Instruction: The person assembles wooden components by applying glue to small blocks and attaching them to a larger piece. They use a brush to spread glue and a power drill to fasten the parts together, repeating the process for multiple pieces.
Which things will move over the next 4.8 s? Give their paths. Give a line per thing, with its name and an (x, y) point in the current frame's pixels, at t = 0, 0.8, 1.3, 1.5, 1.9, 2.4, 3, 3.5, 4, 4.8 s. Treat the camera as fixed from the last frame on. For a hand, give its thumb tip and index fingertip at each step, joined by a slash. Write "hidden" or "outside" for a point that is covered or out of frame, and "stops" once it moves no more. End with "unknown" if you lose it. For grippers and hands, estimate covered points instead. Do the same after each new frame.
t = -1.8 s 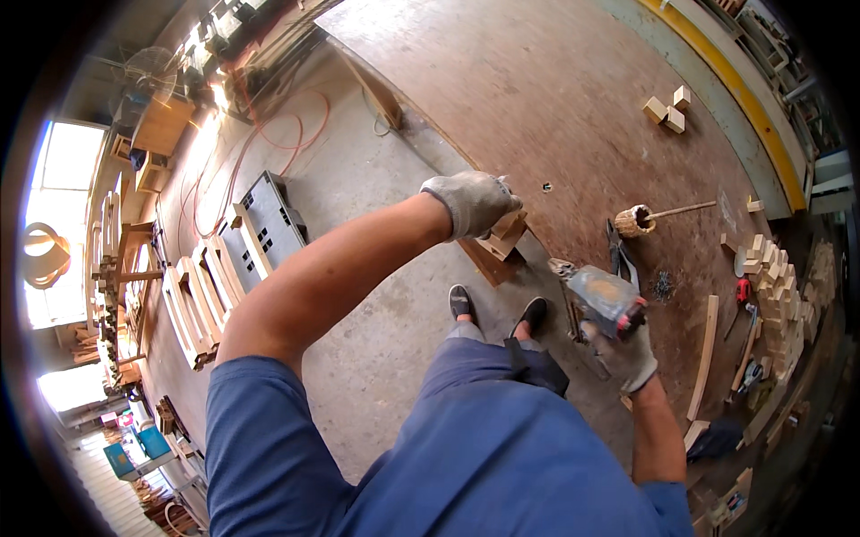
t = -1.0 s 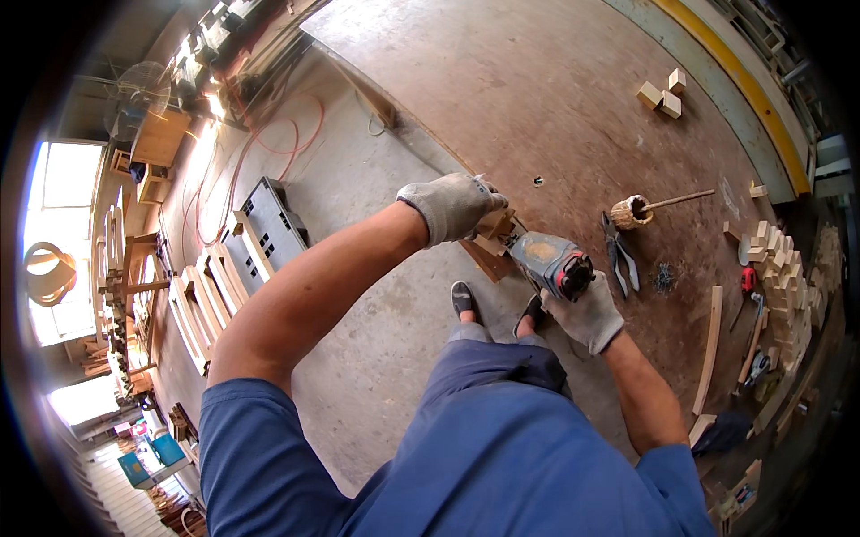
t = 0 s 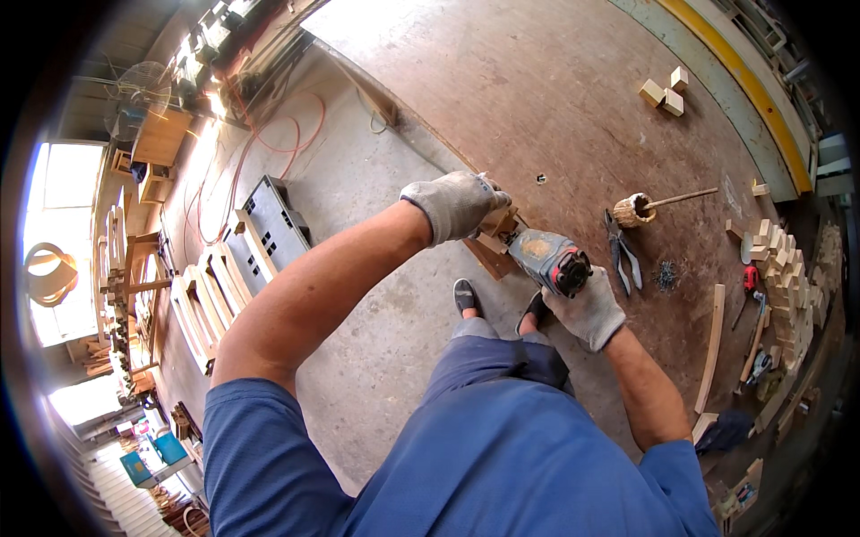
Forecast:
gray and red nail gun: (547, 258) (549, 252) (550, 250) (549, 251) (556, 251) (559, 235) (559, 230) (560, 229) (560, 229) (592, 290)
left hand: (469, 230)/(502, 200) (473, 228)/(504, 200) (475, 231)/(506, 203) (474, 230)/(504, 203) (475, 230)/(504, 203) (472, 226)/(503, 201) (473, 228)/(506, 201) (475, 229)/(507, 203) (476, 230)/(505, 204) (497, 234)/(500, 181)
right hand: (546, 292)/(550, 282) (552, 287)/(555, 277) (555, 283)/(558, 275) (556, 283)/(557, 275) (558, 285)/(559, 279) (565, 271)/(566, 261) (564, 267)/(565, 250) (564, 264)/(565, 249) (565, 261)/(566, 254) (585, 320)/(583, 301)

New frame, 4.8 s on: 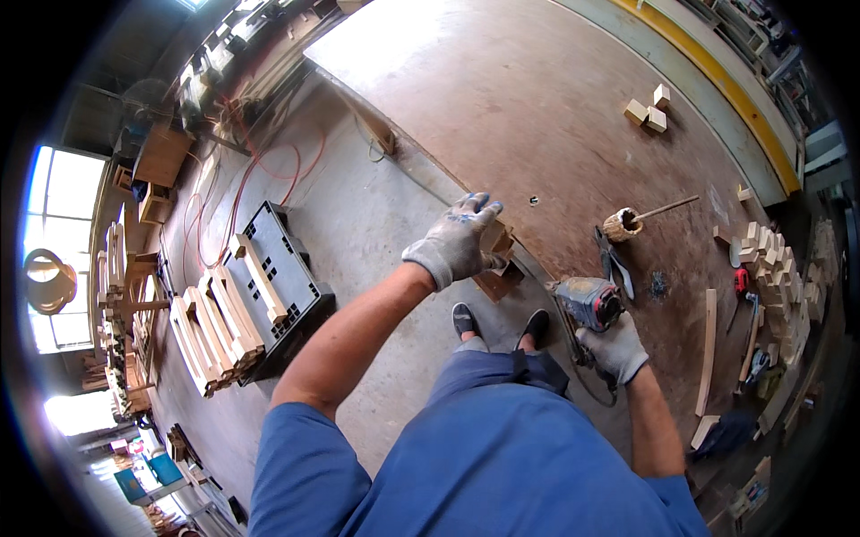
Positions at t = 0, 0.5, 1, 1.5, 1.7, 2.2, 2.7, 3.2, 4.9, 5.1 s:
gray and red nail gun: (586, 302) (585, 307) (577, 308) (571, 303) (562, 297) (536, 281) (531, 278) (521, 278) (600, 310) (661, 317)
long wooden leg with block ends: (494, 246) (493, 258) (474, 254) (490, 261) (482, 259) (482, 258) (481, 257) (479, 256) (481, 258) (490, 253)
left hand: (495, 252)/(496, 203) (487, 258)/(507, 219) (468, 261)/(461, 213) (477, 257)/(502, 237) (467, 248)/(497, 232) (471, 251)/(498, 226) (472, 250)/(500, 226) (476, 250)/(498, 229) (474, 249)/(500, 228) (467, 252)/(493, 228)
right hand: (580, 330)/(578, 313) (577, 336)/(573, 319) (571, 337)/(567, 321) (568, 330)/(565, 313) (560, 325)/(558, 310) (541, 310)/(543, 303) (538, 307)/(543, 302) (532, 309)/(535, 303) (597, 334)/(597, 315) (642, 338)/(645, 336)

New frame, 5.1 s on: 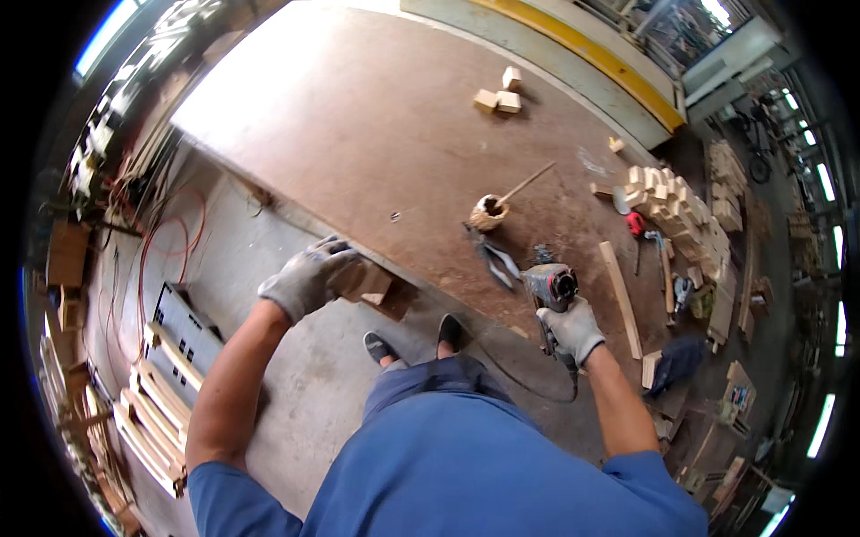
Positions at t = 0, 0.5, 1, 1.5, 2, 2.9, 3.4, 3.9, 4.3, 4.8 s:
gray and red nail gun: (551, 289) (597, 282) (592, 293) stops
long wooden leg with block ends: (363, 281) (359, 283) (347, 279) (346, 290) (322, 311) (278, 304) (353, 303) (354, 302) (362, 269) (351, 266)
left hand: (341, 287)/(358, 256) (345, 281)/(362, 254) (329, 304)/(312, 256) (380, 453)/(370, 453) (362, 344)/(370, 345) (297, 301)/(287, 295) (350, 313)/(336, 293) (358, 305)/(350, 281) (349, 256)/(368, 256) (346, 246)/(357, 240)
right hand: (543, 313)/(546, 310) (597, 295)/(605, 285) (386, 280)/(400, 230) (360, 282)/(363, 218) (355, 293)/(331, 231) (406, 313)/(403, 265) (355, 332)/(311, 222) (369, 333)/(333, 247) (373, 296)/(371, 214) (351, 287)/(373, 213)

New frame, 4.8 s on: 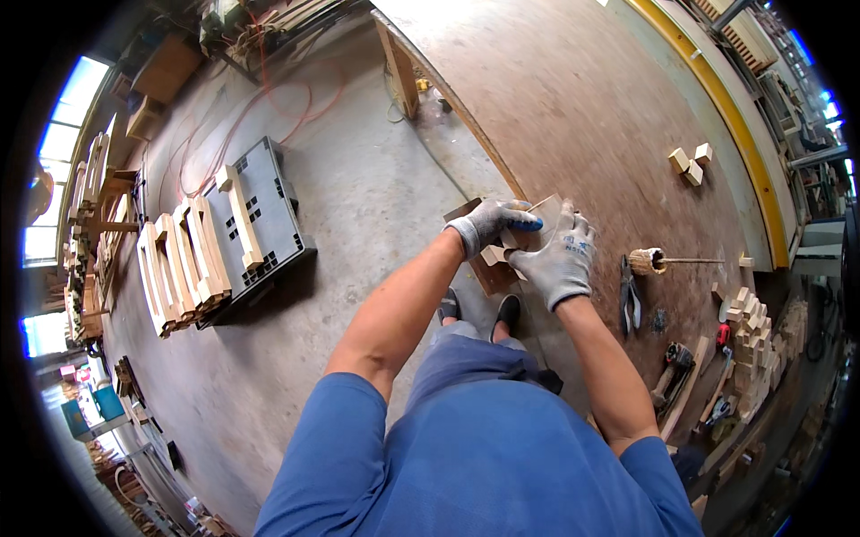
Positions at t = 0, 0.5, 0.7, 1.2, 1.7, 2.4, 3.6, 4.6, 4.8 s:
long wooden leg with block ends: (527, 235) (529, 234) (524, 232) (507, 234) (482, 231) (518, 231) (531, 231) stops
long thin wooden stick: (687, 385) (687, 385) (687, 385) (687, 385) (755, 375) (768, 390) (617, 277) (618, 277) (670, 328)
left hand: (538, 216)/(539, 214) (517, 205)/(513, 203) (511, 204)/(505, 202) (485, 197)/(476, 188) (445, 193)/(444, 193) (495, 200)/(490, 200) (507, 200)/(503, 194) (538, 264)/(512, 189) (534, 263)/(506, 189)
right hand: (517, 254)/(574, 202) (519, 281)/(568, 244) (549, 329)/(582, 310) (629, 339)/(638, 337) (678, 378)/(684, 376) (683, 359)/(680, 348) (571, 238)/(565, 222) (565, 237)/(564, 222) (582, 292)/(582, 275)

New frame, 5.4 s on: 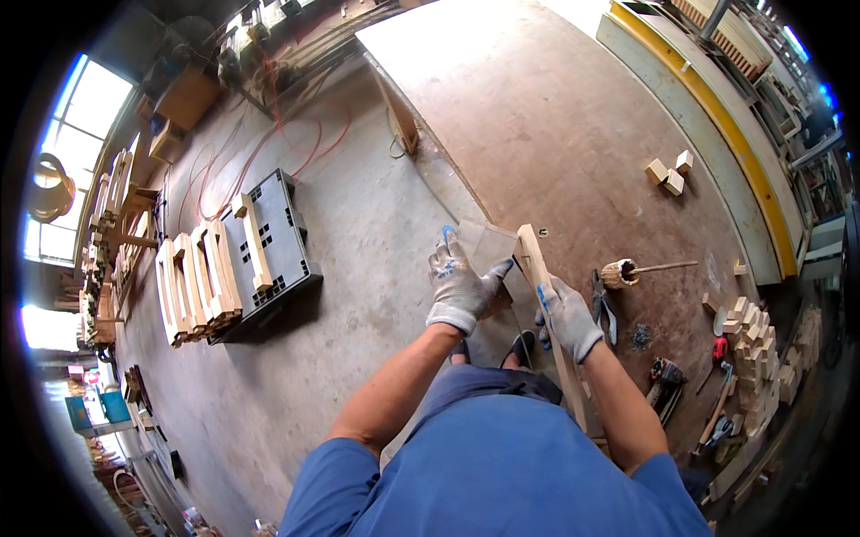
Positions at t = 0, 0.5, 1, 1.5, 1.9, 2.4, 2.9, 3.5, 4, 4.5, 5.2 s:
long thin wooden stick: (554, 322) (544, 305) (537, 291) (534, 292) (582, 366) (669, 416) (692, 404) stops
left hand: (504, 269)/(444, 231) (479, 246)/(450, 236) (466, 244)/(452, 240) (461, 246)/(451, 245) (458, 243)/(450, 242) (491, 256)/(436, 225) (493, 285)/(470, 216) (482, 287)/(493, 220) (474, 289)/(458, 227) (493, 288)/(475, 240) (547, 325)/(554, 293)
right hand: (542, 284)/(534, 276) (524, 264)/(520, 262) (515, 247)/(516, 248) (517, 253)/(521, 249) (572, 344)/(575, 337) (665, 399)/(672, 395) (698, 405)/(704, 399) (646, 378)/(664, 364) (630, 378)/(649, 367) (656, 276)/(669, 268) (682, 241)/(690, 239)

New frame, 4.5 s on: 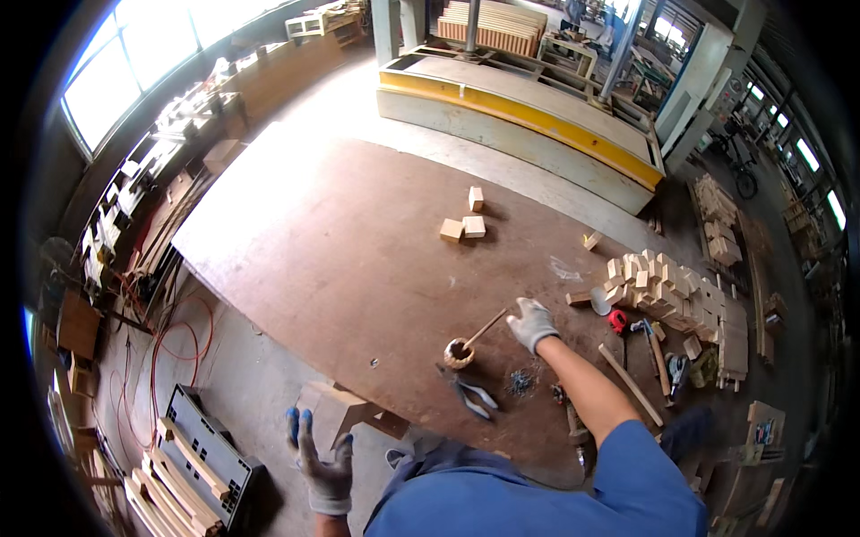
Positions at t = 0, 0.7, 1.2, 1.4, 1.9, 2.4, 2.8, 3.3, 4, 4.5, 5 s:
small wooden block: (473, 227) (473, 227) (476, 226) (473, 234) (533, 322) (440, 458) (449, 443) (449, 435) (430, 450) (431, 441) (430, 437)
left hand: (347, 440)/(308, 415) (413, 441)/(398, 417) (420, 448)/(405, 424) (421, 456)/(403, 436) (429, 455)/(422, 431) (464, 466)/(456, 420) (471, 453)/(448, 408) (464, 445)/(446, 410) (452, 456)/(432, 428) (449, 450)/(427, 422) (454, 442)/(423, 415)
right hand: (509, 318)/(520, 300) (521, 265)/(530, 255) (481, 244)/(479, 222) (478, 248)/(477, 230) (533, 324)/(543, 313) (490, 435)/(468, 430) (487, 423)/(461, 420) (467, 426)/(457, 414) (438, 422)/(442, 427) (446, 406)/(443, 415) (449, 405)/(445, 413)

